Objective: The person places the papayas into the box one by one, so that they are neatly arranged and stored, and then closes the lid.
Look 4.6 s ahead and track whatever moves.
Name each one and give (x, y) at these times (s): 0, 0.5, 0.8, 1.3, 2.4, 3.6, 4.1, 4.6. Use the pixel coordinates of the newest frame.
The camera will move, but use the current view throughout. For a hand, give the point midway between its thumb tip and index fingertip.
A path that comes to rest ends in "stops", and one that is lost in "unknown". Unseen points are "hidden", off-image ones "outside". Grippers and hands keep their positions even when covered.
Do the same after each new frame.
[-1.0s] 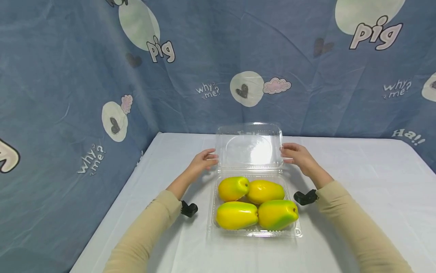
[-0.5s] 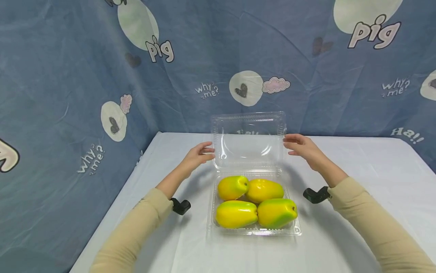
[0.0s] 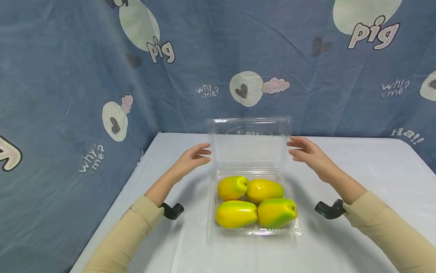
clear plastic clamshell box: (253, 178) (253, 186) (254, 196) (255, 199) (256, 200) (253, 196) stops
left hand: (205, 151) (201, 164) (200, 174) (203, 188) (207, 209) (208, 222) (208, 218) (206, 215)
right hand: (282, 144) (290, 156) (295, 172) (296, 196) unknown

